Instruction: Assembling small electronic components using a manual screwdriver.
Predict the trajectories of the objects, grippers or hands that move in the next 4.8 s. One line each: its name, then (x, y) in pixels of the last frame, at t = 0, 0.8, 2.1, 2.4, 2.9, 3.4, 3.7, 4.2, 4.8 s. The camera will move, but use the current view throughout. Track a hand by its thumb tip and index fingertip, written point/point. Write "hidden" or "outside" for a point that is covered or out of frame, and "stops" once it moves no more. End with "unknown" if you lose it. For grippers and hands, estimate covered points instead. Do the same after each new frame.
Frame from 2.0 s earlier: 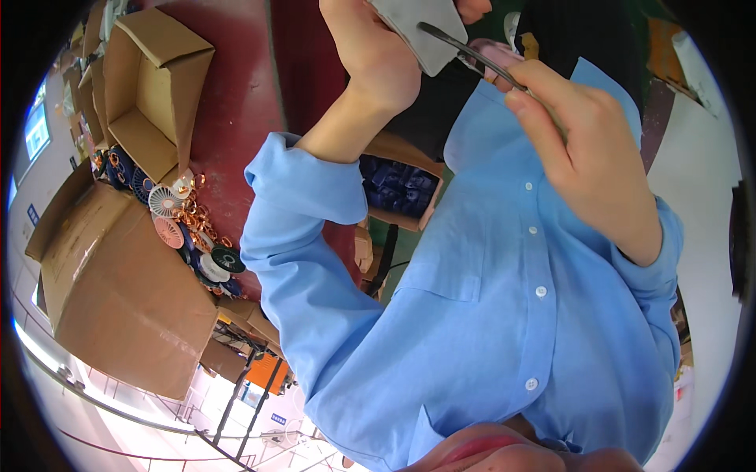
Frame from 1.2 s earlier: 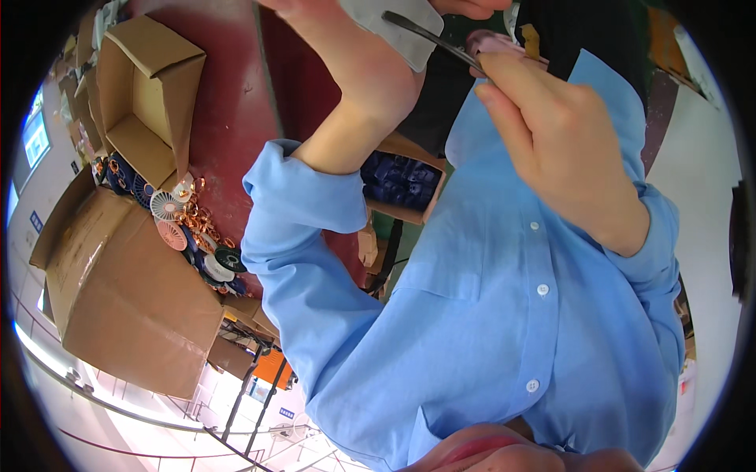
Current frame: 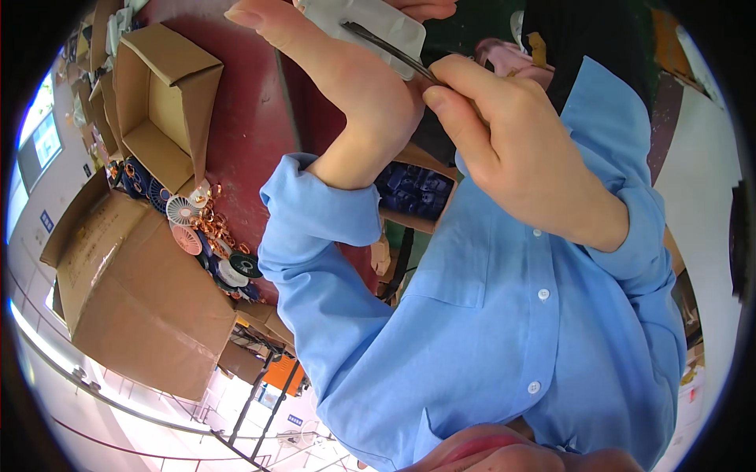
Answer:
light grey plastic casing: (367, 28) (352, 22) (321, 13) (367, 10) (385, 10) (398, 15) (405, 22) (386, 19) (418, 27)
screwdriver-like metal tool with whitish handle: (416, 66) (406, 55) (405, 31) (457, 47) (463, 35) (472, 37) (469, 44) (431, 48) (477, 65)
left hand: (219, 22)/outside (224, 40)/outside (191, 34)/outside (240, 8)/outside outside outside outside outside outside
right hand: (436, 99)/(434, 84) (429, 94)/(437, 76) (421, 66)/(425, 56) (477, 69)/(486, 65) (480, 63)/(499, 54) (498, 63)/(501, 46) (495, 71)/(493, 54) (447, 77)/(462, 68) (498, 95)/(497, 78)

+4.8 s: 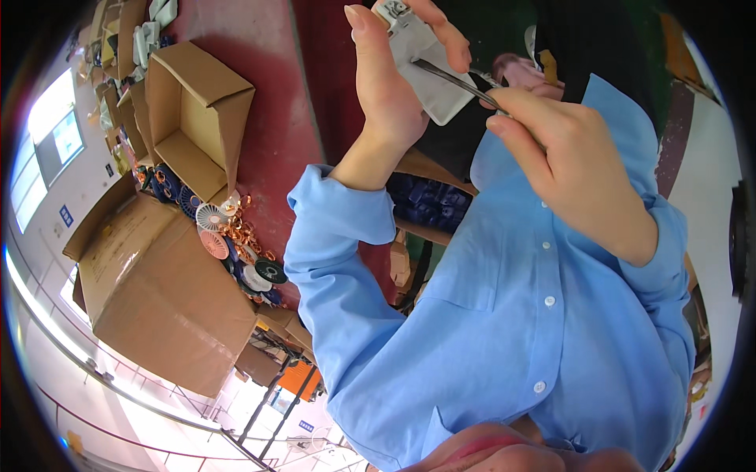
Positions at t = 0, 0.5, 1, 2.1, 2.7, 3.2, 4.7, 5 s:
light grey plastic casing: (428, 65) (440, 72) (445, 73) (431, 72) (429, 77) (415, 71) (399, 57) (442, 62)
screwdriver-like metal tool with whitish handle: (482, 96) (501, 103) (512, 102) (495, 86) (480, 90) (463, 87) (484, 72) (518, 49)
left hand: (323, 10)/(429, 13) (347, 10)/(451, 20) (368, 4)/(472, 26) outside/(455, 34) outside/(444, 29) (316, 14)/(412, 23) (295, 24)/(382, 7) outside/(466, 6)
right hand: (500, 123)/(501, 107) (523, 133)/(521, 108) (526, 131)/(524, 113) (520, 114)/(520, 94) (496, 116)/(499, 97) (467, 112)/(478, 101) (486, 97)/(490, 87) (497, 82)/(492, 51)

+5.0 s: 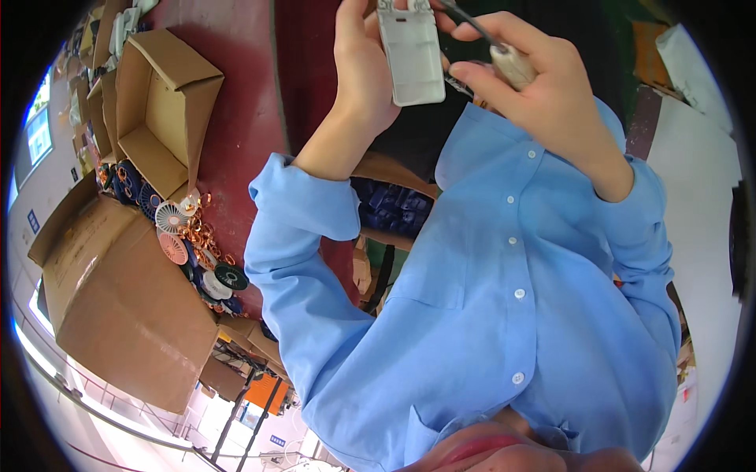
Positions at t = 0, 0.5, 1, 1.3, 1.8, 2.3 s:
light grey plastic casing: (412, 52) (441, 73) (446, 56) (446, 49) (448, 54) (449, 61)
screwdriver-like metal tool with whitish handle: (489, 40) (455, 43) (487, 33) (489, 31) (497, 31) (503, 31)
left hand: outside (423, 5)/(477, 26) (407, 3)/(462, 19) (413, 4)/(462, 22) (419, 6)/(464, 26) (418, 6)/(467, 28)
right hand: (467, 71)/(464, 42) (448, 71)/(442, 51) (449, 51)/(451, 48) (447, 50)/(453, 50) (449, 47)/(456, 51) (456, 47)/(464, 55)

